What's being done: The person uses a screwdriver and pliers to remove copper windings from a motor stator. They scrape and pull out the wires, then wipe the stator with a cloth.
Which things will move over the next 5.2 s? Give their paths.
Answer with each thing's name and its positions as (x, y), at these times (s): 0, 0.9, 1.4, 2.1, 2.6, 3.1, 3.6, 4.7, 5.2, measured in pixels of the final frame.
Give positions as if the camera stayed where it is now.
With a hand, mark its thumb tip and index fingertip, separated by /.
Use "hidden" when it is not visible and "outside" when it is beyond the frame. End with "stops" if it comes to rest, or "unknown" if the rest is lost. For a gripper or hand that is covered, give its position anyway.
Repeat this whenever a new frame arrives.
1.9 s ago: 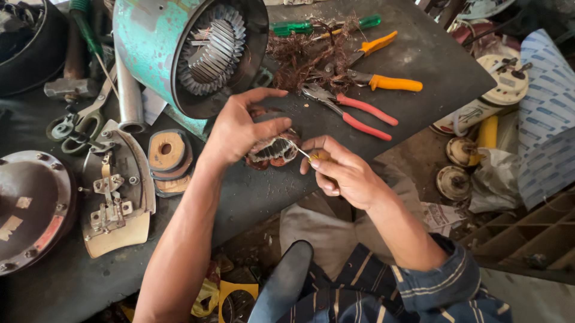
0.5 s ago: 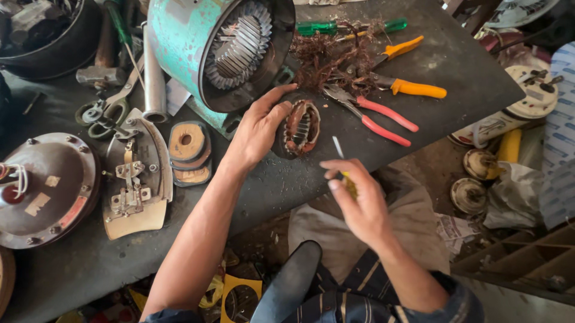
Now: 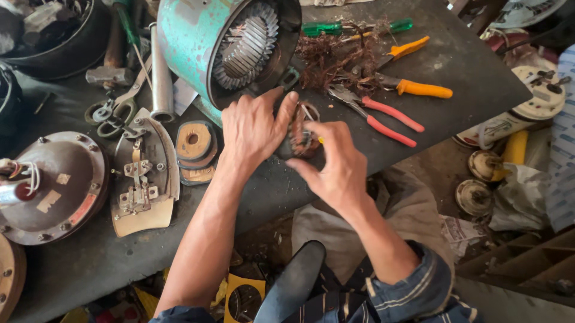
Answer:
small stator with copper windings: (298, 130) (305, 110) (314, 142) (311, 145) (311, 145) (309, 146) (300, 145) (295, 145) (310, 153)
small yellow screwdriver: (320, 140) (328, 83) (302, 102) (366, 182) (359, 176) (354, 177) (352, 167) (344, 169) (345, 176)
left hand: (295, 94)/(279, 88) (311, 105)/(288, 67) (311, 123)/(301, 64) (321, 124)/(322, 98) (321, 124)/(323, 102) (314, 121)/(321, 103) (296, 114)/(314, 109) (307, 110)/(315, 116) (322, 121)/(320, 119)
right hand: (291, 162)/(311, 127) (329, 116)/(323, 81) (326, 123)/(301, 103) (366, 186)/(357, 172) (354, 180)/(348, 166) (350, 178)/(348, 165) (349, 171)/(338, 160) (334, 170)/(335, 160) (344, 175)/(337, 170)

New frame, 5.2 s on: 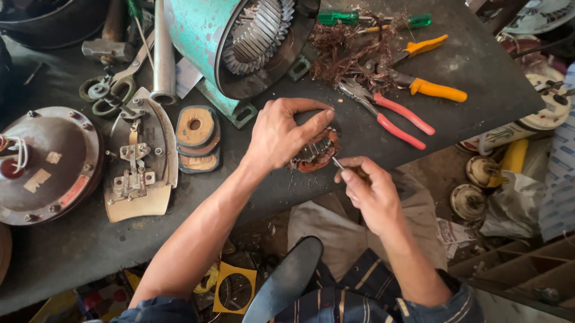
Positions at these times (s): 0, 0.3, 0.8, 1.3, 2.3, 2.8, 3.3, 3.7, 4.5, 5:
small stator with copper windings: (314, 148) (316, 150) (313, 150) (316, 155) (318, 152) (316, 152) (311, 143) (313, 144) (312, 140) (316, 135)
small yellow screwdriver: (346, 173) (348, 179) (340, 174) (342, 184) (342, 181) (331, 179) (340, 177) (342, 197) (383, 183) (344, 104)
left hand: (329, 115)/(327, 113) (332, 121)/(328, 114) (336, 121)/(340, 117) (346, 130)/(346, 119) (341, 122)/(336, 115) (337, 119)/(329, 114) (330, 107)/(325, 107) (330, 108)/(323, 108) (333, 101)/(330, 91) (319, 129)/(323, 83)
right hand: (346, 172)/(339, 166) (355, 173)/(341, 166) (346, 162)/(337, 162) (349, 176)/(343, 167) (347, 208)/(343, 183) (324, 208)/(325, 180) (339, 197)/(340, 181) (328, 193)/(335, 180) (376, 186)/(388, 181) (350, 130)/(341, 107)

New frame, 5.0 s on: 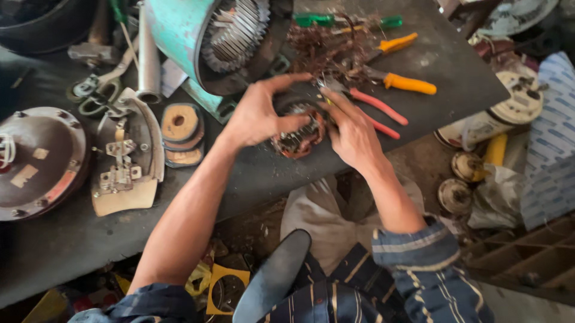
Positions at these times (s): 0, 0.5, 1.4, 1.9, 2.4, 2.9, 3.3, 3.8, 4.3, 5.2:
small stator with copper windings: (297, 129) (282, 119) (282, 119) (282, 119) (280, 120) (278, 116) (283, 117) (284, 120) (276, 128) (257, 131)
red-handled pliers: (359, 102) (359, 102) (359, 102) (359, 102) (359, 102) (359, 102) (359, 102) (359, 102) (357, 102) (450, 39)
tangle of scrap copper wire: (331, 50) (331, 50) (331, 50) (331, 50) (331, 50) (331, 50) (331, 50) (320, 32) (329, 34) (329, 34)
green-handled screwdriver with yellowish shaft: (389, 22) (389, 22) (389, 22) (389, 22) (389, 22) (389, 22) (389, 22) outside outside outside
left hand: (302, 125)/(305, 81) (289, 99)/(287, 50) (289, 88)/(304, 58) (282, 87)/(299, 61) (283, 99)/(291, 72) (274, 86)/(282, 73) (281, 88)/(287, 79) (285, 92)/(287, 76) (278, 105)/(282, 81) (259, 112)/(267, 81)
right hand: (333, 126)/(324, 104) (316, 120)/(312, 97) (314, 115)/(312, 95) (312, 121)/(311, 92) (320, 110)/(322, 90) (390, 98)/(390, 64) (327, 110)/(328, 53) (336, 37)/outside (358, 129)/(357, 86) (377, 99)/(381, 81)

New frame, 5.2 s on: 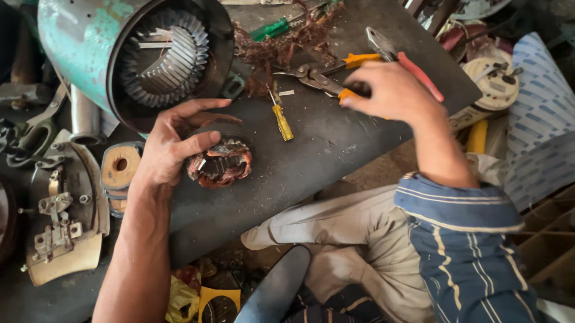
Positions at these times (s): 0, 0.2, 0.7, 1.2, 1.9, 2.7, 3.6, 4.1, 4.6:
small stator with copper windings: (220, 159) (220, 160) (217, 160) (214, 159) (214, 158) (225, 160) (240, 144) (219, 129) (219, 129)
orange-handled cutters: (346, 79) (346, 76) (384, 49) (427, 38) (408, 42) (418, 50) stops
left hand: (219, 139)/(226, 102) (218, 139)/(226, 103) (213, 136)/(223, 103) (208, 137)/(219, 103) (206, 136)/(217, 104) (226, 140)/(237, 107) (249, 114)/(239, 89) (483, 168)/(456, 105) (540, 187)/(539, 125)
right hand: (349, 105)/(352, 85) (344, 97)/(345, 80) (405, 50)/(398, 36) (421, 55)/(417, 46) (392, 56)/(396, 35) (320, 74)/(313, 40) (336, 74)/(330, 55) outside outside

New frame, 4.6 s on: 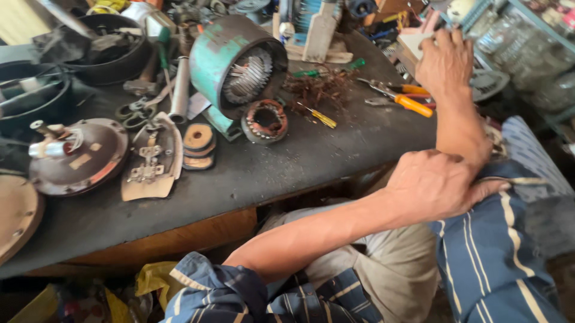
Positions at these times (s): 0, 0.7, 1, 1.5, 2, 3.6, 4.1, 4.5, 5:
small yellow screwdriver: (321, 117) (321, 117) (321, 117) (321, 117) (321, 117) (396, 115) stops
dark dirty cloth: (61, 45) (61, 45) (61, 45) (61, 45) hidden hidden (233, 218) (263, 182) (314, 114)
left hand: (492, 192)/(489, 150) (433, 180)/(430, 151) (436, 217)/(446, 189) (330, 254)/(359, 218) (127, 28)/(108, 17) unknown
right hand: (405, 31)/(406, 13) (387, 19)/(400, 4) (374, 33)/(379, 15) (345, 73)/(346, 62) (372, 112)/(372, 103) (376, 105)/(382, 85) (243, 226)/(234, 199) (274, 202)/(246, 172) (326, 129)/(308, 103)

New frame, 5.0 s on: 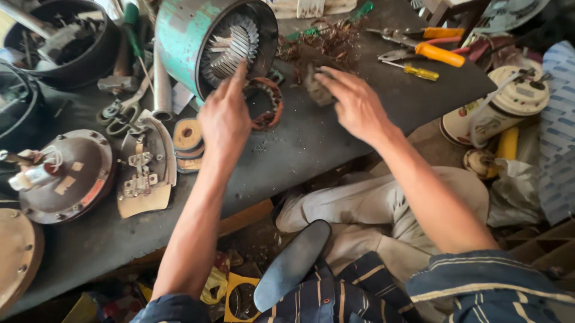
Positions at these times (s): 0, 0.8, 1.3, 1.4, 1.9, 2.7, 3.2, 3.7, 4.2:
small stator with copper windings: (261, 103) (216, 147) (261, 148) (269, 142) (291, 130) (281, 131) stops
dark dirty cloth: (318, 85) (294, 84) (301, 96) (308, 74) (335, 96) (331, 91) (297, 28) (301, 54) outside
tangle of scrap copper wire: (320, 47) (320, 47) (320, 47) (320, 47) (320, 47) (320, 47) (320, 47) (343, 70) (352, 54)
left hand: (234, 87)/(243, 42) (182, 141)/(177, 100) (232, 142)/(250, 104) (242, 136)/(262, 97) (280, 125)/(294, 92) (266, 129)/(266, 93) (266, 128)/(268, 95) (269, 127)/(272, 96) (274, 125)/(277, 95)
right hand: (335, 99)/(310, 71) (299, 87)/(283, 81) (308, 93)/(280, 92) (322, 81)/(293, 78) (368, 111)/(335, 107) (356, 108)/(332, 102) (309, 15)/(280, 4) (309, 46)/(283, 42) outside

